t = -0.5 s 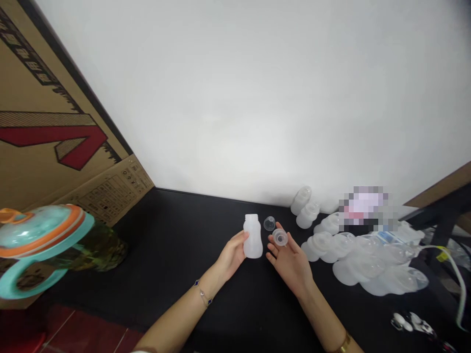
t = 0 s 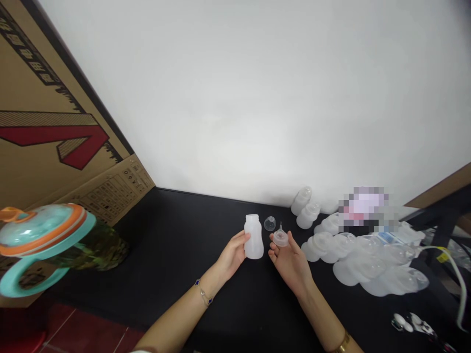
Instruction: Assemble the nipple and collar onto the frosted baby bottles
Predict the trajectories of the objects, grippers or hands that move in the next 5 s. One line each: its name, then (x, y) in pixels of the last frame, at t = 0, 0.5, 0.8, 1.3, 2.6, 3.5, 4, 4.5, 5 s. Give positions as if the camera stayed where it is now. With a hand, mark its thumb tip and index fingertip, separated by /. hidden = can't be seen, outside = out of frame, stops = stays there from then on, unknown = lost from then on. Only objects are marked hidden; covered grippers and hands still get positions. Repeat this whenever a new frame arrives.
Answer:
frosted baby bottle: (253, 237) (255, 238) (255, 239) (255, 239) (257, 241) (268, 257) (268, 262) stops
left hand: (251, 234)/(257, 229) (254, 237)/(257, 230) (254, 239)/(257, 229) (253, 234)/(258, 231) (259, 252)/(257, 236) (271, 262)/(274, 250) (268, 257)/(273, 258) (271, 261)/(275, 256) (272, 263)/(275, 257)
right hand: (286, 231)/(278, 233) (285, 232)/(278, 230) (283, 233)/(280, 231) (283, 232)/(279, 232) (277, 240)/(281, 231) (290, 235)/(283, 229) (292, 235)/(285, 231) (292, 235)/(285, 232) (291, 236)/(289, 237)

